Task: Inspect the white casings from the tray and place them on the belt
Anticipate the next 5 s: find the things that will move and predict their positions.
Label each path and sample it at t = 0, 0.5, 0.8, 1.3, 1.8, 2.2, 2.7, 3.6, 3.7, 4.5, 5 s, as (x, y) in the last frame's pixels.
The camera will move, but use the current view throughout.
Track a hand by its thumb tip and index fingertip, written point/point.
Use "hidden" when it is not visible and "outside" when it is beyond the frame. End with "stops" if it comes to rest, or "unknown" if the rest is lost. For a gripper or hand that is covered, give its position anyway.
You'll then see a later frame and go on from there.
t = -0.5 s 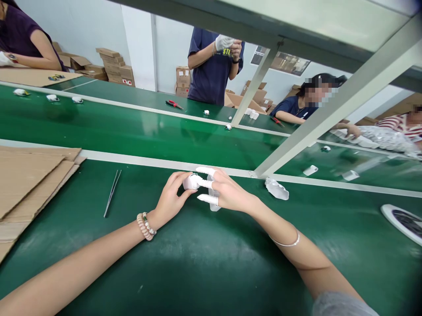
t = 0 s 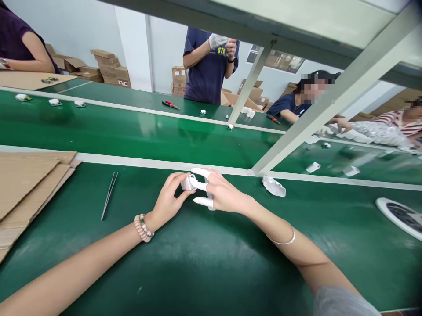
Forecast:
small white plastic casing: (189, 183) (189, 181) (188, 181) (188, 181) (187, 181) (188, 182) (189, 181) (192, 182) (194, 182) (195, 187) (196, 190)
left hand: (192, 189)/(192, 175) (193, 189)/(191, 174) (193, 189)/(191, 174) (190, 189)/(187, 176) (189, 188)/(189, 176) (191, 188)/(189, 176) (193, 189)/(189, 175) (193, 190)/(193, 174) (194, 191)/(195, 174) (194, 194)/(200, 177) (194, 194)/(201, 179)
right hand: (195, 200)/(190, 186) (193, 198)/(187, 182) (193, 196)/(188, 185) (195, 195)/(196, 187) (193, 197)/(195, 188) (192, 200)/(194, 190) (193, 197)/(191, 180) (196, 195)/(195, 178) (196, 196)/(195, 176) (194, 203)/(192, 183) (195, 205)/(194, 188)

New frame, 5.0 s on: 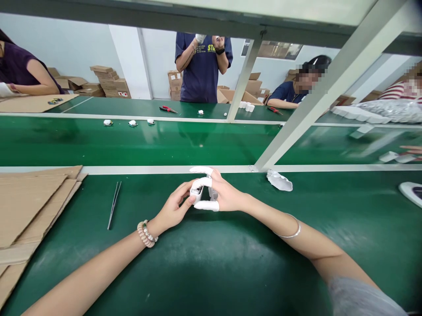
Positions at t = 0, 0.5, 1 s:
right hand: (196, 208)/(193, 191) (198, 205)/(196, 192) (201, 200)/(199, 185)

